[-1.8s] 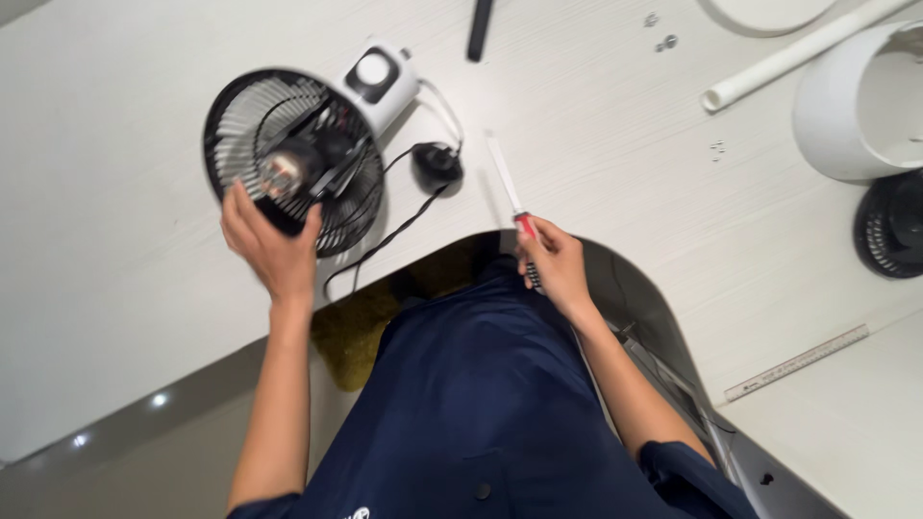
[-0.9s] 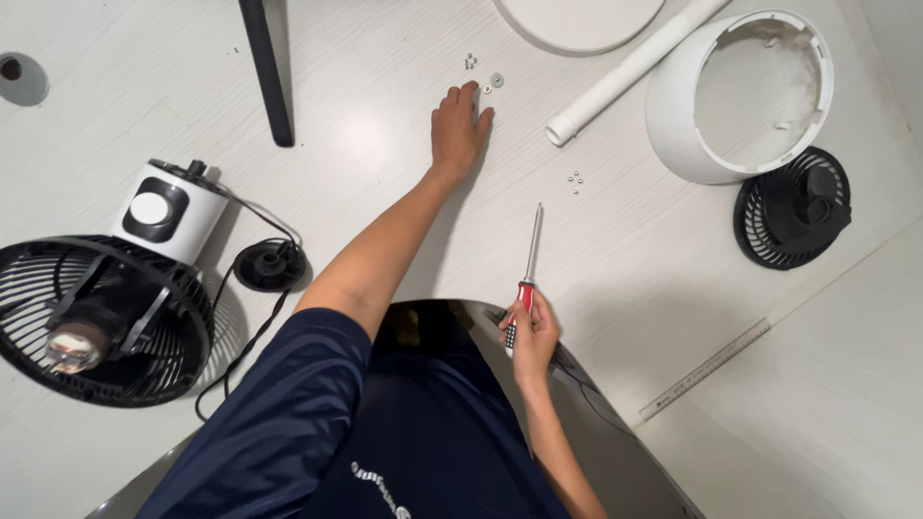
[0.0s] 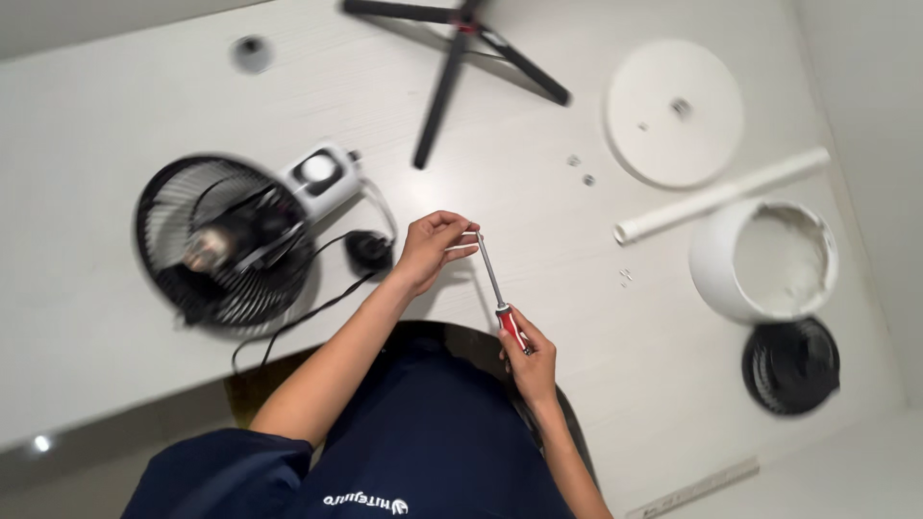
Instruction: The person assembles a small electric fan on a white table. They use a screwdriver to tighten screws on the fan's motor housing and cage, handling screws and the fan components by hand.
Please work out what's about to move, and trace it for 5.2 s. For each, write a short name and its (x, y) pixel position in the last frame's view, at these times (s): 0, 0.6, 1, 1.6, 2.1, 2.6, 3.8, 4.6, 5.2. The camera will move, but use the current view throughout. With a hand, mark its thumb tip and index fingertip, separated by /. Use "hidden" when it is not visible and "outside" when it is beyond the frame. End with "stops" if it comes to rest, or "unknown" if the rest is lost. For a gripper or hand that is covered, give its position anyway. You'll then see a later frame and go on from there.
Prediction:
small fan head with black cage and motor: (234, 238) (234, 238) (234, 238) (234, 238) (234, 238) (234, 238) (213, 235) (219, 225) (224, 226)
screwdriver with stars-and-stripes handle: (502, 306) (301, 348) (243, 388) (196, 361) (231, 261) (233, 229) (159, 140) (103, 150) (96, 162)
small metal screw: (477, 232) (214, 316) (158, 373) (132, 421) (141, 335) (120, 310) (162, 212) (147, 240) (148, 245)
left hand: (463, 221)/(468, 224) (183, 328)/(197, 323) (130, 392)/(143, 383) (108, 441)/(109, 433) (114, 351)/(114, 340) (101, 326)/(86, 318) (194, 278)/(122, 254) (208, 273)/(131, 254) (214, 276)/(137, 250)
right hand: (501, 332)/(508, 304) (317, 370)/(307, 341) (260, 406)/(252, 385) (208, 324)/(217, 308) (235, 219)/(244, 234) (230, 184)/(241, 196) (120, 78)/(147, 73) (42, 91)/(35, 47) (38, 107)/(26, 68)

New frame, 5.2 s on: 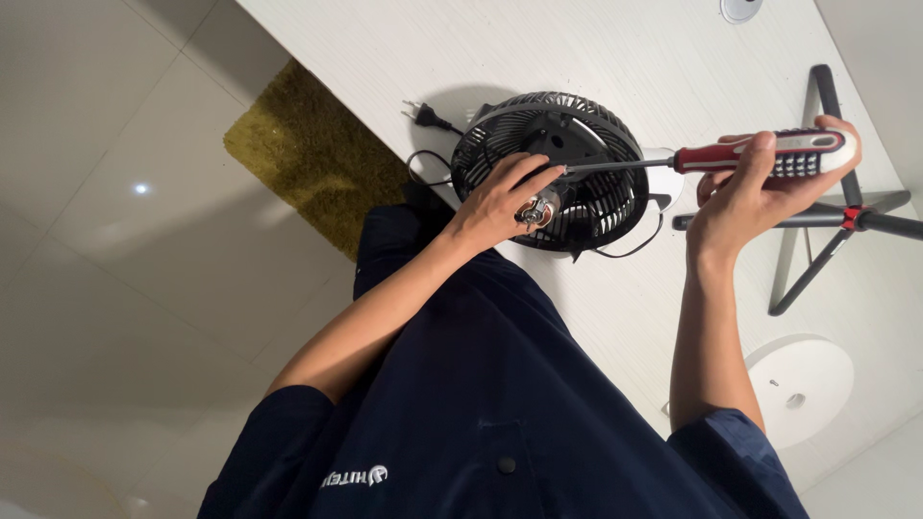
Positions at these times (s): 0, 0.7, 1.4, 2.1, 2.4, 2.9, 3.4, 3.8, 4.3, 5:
screwdriver with stars-and-stripes handle: (689, 160) (687, 145) (670, 112) (667, 99) (660, 97) (659, 100) (661, 100) (665, 99) (656, 93) (656, 95)
small metal screw: (565, 170) (564, 177) (580, 189) (578, 189) (572, 187) (572, 189) (573, 189) (575, 187) (573, 183) (570, 179)
right hand: (765, 135)/(809, 129) (745, 108)/(827, 91) (690, 51)/(756, 13) (705, 59)/(768, 1) (681, 42)/outside (700, 33)/outside (710, 37)/outside (721, 53)/outside (697, 25)/outside (682, 15)/outside

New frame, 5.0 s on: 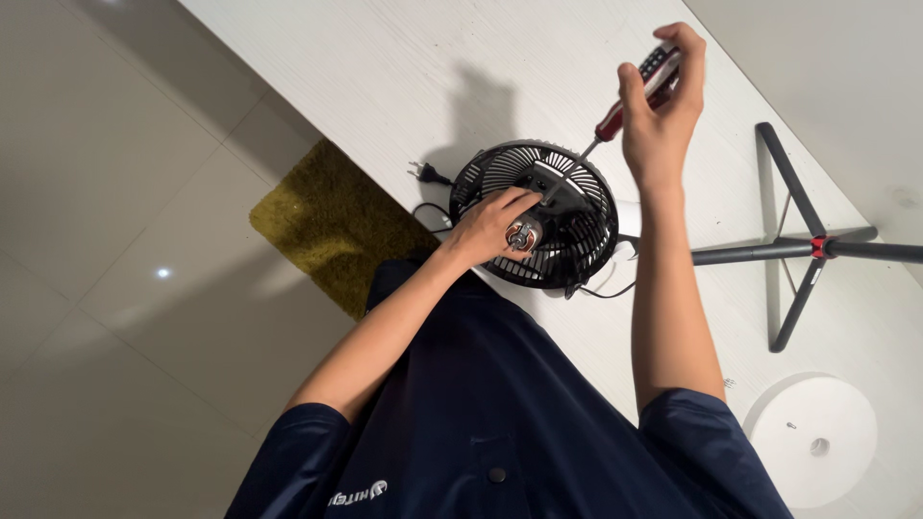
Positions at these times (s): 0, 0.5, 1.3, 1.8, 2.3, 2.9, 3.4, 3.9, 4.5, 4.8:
right hand: (620, 64)/(662, 26) (642, 66)/(689, 13) (641, 70)/(665, 16) (639, 71)/(659, 21) (647, 63)/(671, 17) (633, 64)/(661, 30) (641, 63)/(668, 13) (648, 71)/(665, 21) (636, 58)/(666, 21) (647, 54)/(666, 14)

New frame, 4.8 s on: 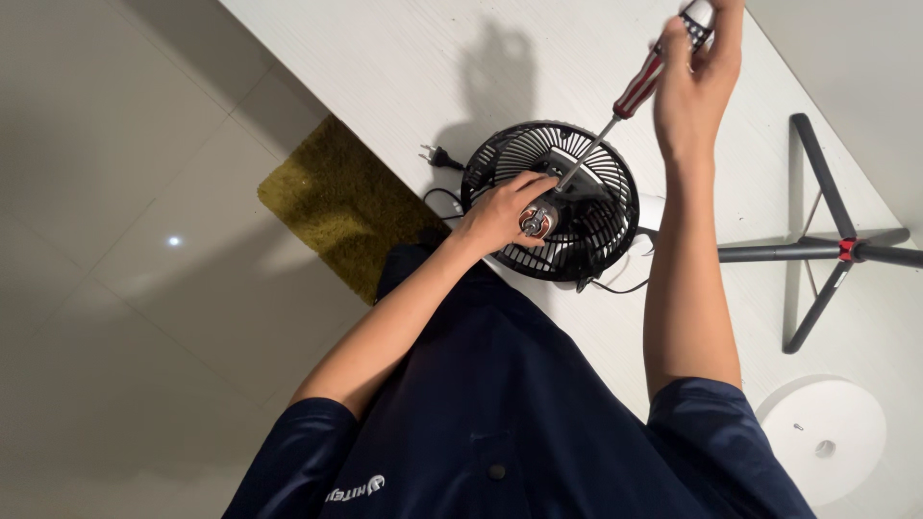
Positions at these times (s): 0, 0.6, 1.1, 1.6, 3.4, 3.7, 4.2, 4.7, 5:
screwdriver with stars-and-stripes handle: (632, 97) (628, 103) (627, 106) (630, 107) (614, 98) (615, 103) (617, 99) (605, 101) (615, 98)
right hand: (676, 30)/outside (663, 60)/(696, 1) (643, 49)/(690, 8) (670, 50)/(673, 38) (645, 41)/(640, 38) (640, 38)/(642, 53) (663, 41)/(653, 49) (628, 36)/(632, 48) (652, 46)/(639, 58)

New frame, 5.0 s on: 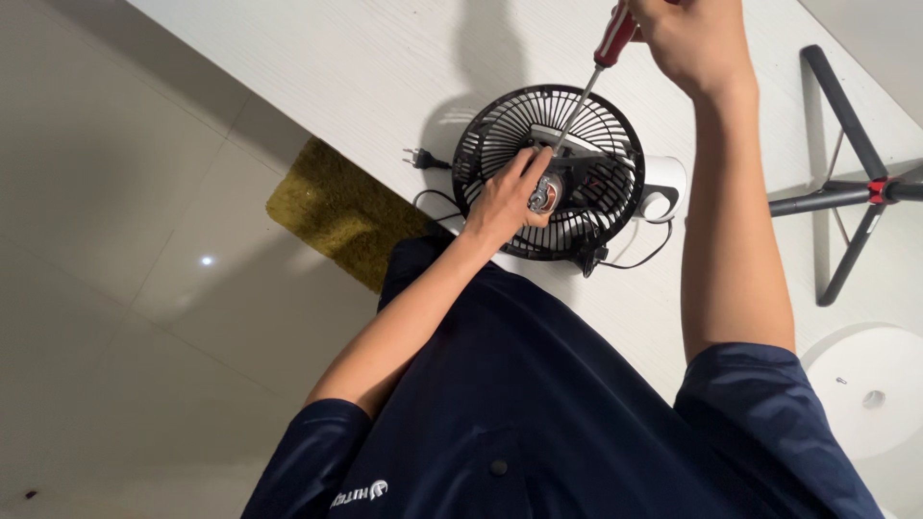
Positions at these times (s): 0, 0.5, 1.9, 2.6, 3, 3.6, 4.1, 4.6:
small fan head with black cage and motor: (549, 173) (545, 171) (546, 155) stops
screwdriver with stars-and-stripes handle: (606, 55) (686, 35) (646, 197) (643, 194) (637, 196) (628, 198) (619, 184) (597, 174)
left hand: (546, 220)/(546, 151) (546, 213)/(544, 142) (519, 203)/(539, 111) stops
right hand: outside/(627, 5) outside (669, 192)/(713, 176) (660, 195)/(703, 180) (653, 195)/(693, 182) (628, 194)/(667, 189) (620, 197)/(646, 161) (574, 175)/(603, 145)

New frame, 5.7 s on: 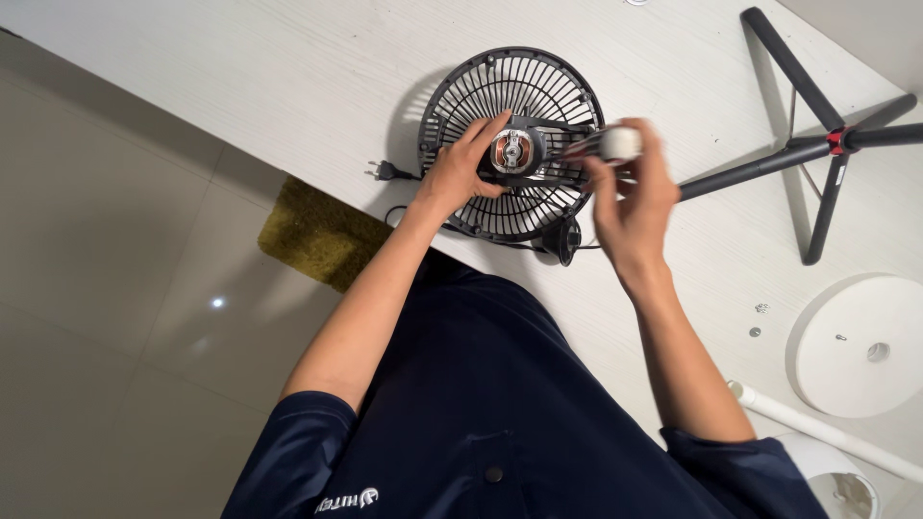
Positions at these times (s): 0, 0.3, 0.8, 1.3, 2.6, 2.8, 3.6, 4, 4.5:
screwdriver with stars-and-stripes handle: (584, 148) (599, 130) (591, 136) (585, 137) (566, 133) (602, 121) (626, 134) (625, 136) (607, 135)
right hand: (592, 153)/(617, 117) (623, 136)/(655, 109) (612, 144)/(642, 117) (603, 146)/(632, 119) (577, 148)/(577, 117) (634, 126)/(654, 96) (679, 139)/(713, 119) (680, 138)/(711, 120) (644, 133)/(664, 113)

